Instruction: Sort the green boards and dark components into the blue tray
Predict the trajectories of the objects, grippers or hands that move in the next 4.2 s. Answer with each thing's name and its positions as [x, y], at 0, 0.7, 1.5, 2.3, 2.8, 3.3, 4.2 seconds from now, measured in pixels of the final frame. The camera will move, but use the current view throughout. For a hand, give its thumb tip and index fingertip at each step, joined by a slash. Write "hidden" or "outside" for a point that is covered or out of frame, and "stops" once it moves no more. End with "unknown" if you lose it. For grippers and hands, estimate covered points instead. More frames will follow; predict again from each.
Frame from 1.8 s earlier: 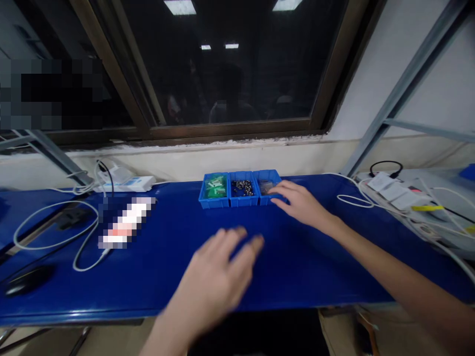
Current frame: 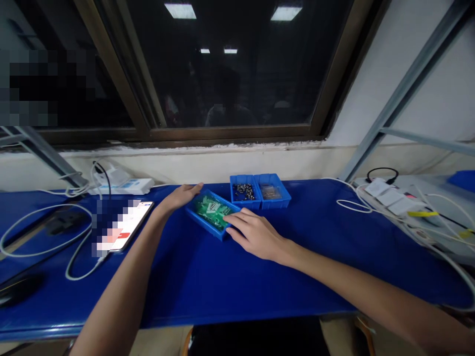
blue plastic tray: [212, 213] [229, 222] [237, 222] [244, 218] [241, 209] [246, 208] [205, 195]
bunch of green bagged boards: [213, 211] [234, 218] [251, 224] [268, 224] [268, 227] [291, 223] [291, 223]
left hand: [205, 185]/[201, 197] [233, 186]/[228, 197] [249, 184]/[243, 198] [264, 227]/[251, 203] [255, 224]/[240, 193] [262, 232]/[246, 197] [190, 171]/[187, 176]
right hand: [228, 230]/[222, 218] [238, 233]/[230, 202] [246, 234]/[236, 222] [267, 231]/[254, 221] [274, 243]/[262, 209] [245, 245]/[238, 233] [262, 208]/[259, 200]

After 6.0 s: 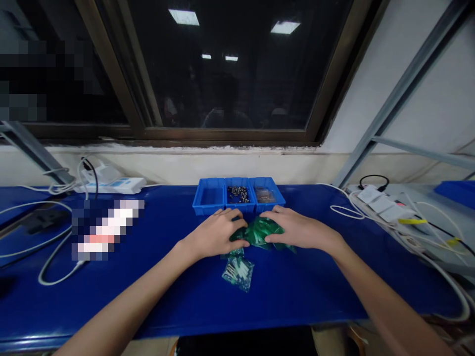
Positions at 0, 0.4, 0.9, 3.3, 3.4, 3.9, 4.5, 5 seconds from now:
left hand: [249, 246]/[248, 229] [259, 249]/[260, 223] [246, 233]/[257, 216] [247, 230]/[246, 223] [247, 229]/[246, 223] [246, 228]/[246, 223] [248, 241]/[248, 222] [249, 237]/[251, 223]

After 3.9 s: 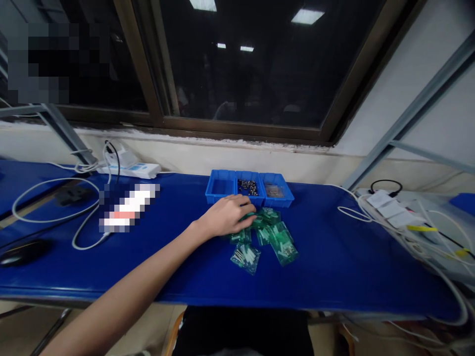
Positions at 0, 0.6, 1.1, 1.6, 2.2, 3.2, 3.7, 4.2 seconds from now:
bunch of green bagged boards: [260, 229] [263, 227] [262, 224] [263, 225] [259, 218] stops
left hand: [255, 217]/[254, 213] [255, 230]/[256, 213] [257, 226]/[259, 214] [259, 232]/[259, 217] [249, 257]/[249, 236] [238, 257]/[239, 246] unknown

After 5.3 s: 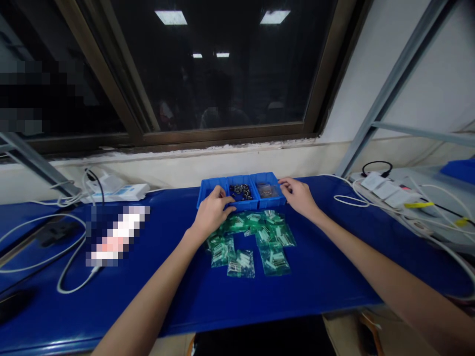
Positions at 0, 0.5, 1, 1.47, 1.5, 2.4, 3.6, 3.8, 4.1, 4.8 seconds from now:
blue plastic tray: [241, 193] [242, 191] [261, 189] [261, 195] [261, 197] [239, 211] [242, 180] [240, 185] [240, 188] [243, 191]
pile of small dark components: [240, 192] [241, 190] [260, 187] [263, 205] [263, 208] [245, 242] stops
left hand: [233, 207]/[233, 202] [237, 205]/[237, 201] [252, 207]/[252, 202] [249, 246]/[233, 216] [250, 249]/[234, 219] [251, 250]/[234, 224] [240, 196]/[235, 196] [240, 200]/[235, 196] [236, 201]/[233, 194] [232, 201]/[236, 202]
right hand: [282, 186]/[277, 184] [284, 186]/[279, 184] [274, 181]/[268, 192] [269, 195]/[266, 184] [267, 197]/[265, 183] [254, 230]/[249, 199] [281, 188]/[278, 188] [282, 189]/[278, 190] [282, 187]/[278, 187] [282, 188]/[279, 183]

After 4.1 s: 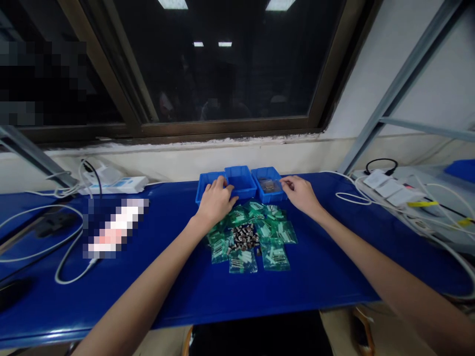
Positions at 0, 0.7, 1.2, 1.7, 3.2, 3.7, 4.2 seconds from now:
blue plastic tray: [269, 184] [269, 184] [269, 184] [269, 184] [270, 184] [262, 180] [257, 189]
clear bag of small parts: [269, 185] [269, 185] [269, 185] [269, 185] [268, 186] [263, 187] [259, 194]
left hand: [236, 196]/[233, 189] [231, 195]/[236, 196] [232, 196]/[237, 196] [230, 196]/[236, 196] [233, 198]/[235, 194] [256, 197]/[252, 171] [259, 209]/[254, 198]
right hand: [283, 183]/[279, 183] [283, 184]/[280, 179] [281, 184]/[279, 185] [280, 185]/[280, 188] [284, 183]/[283, 188] [285, 183]/[286, 187] [273, 192]/[280, 190]

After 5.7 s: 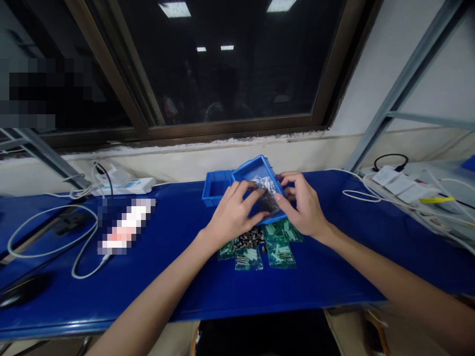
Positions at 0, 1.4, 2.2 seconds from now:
blue plastic tray: [260, 188] [269, 178] [267, 178]
clear bag of small parts: [262, 195] [249, 221] [249, 221]
left hand: [265, 210]/[264, 189] [252, 201]/[248, 191] [260, 199]/[260, 201]
right hand: [277, 197]/[282, 187] [284, 188]/[288, 178] [283, 190]/[288, 177]

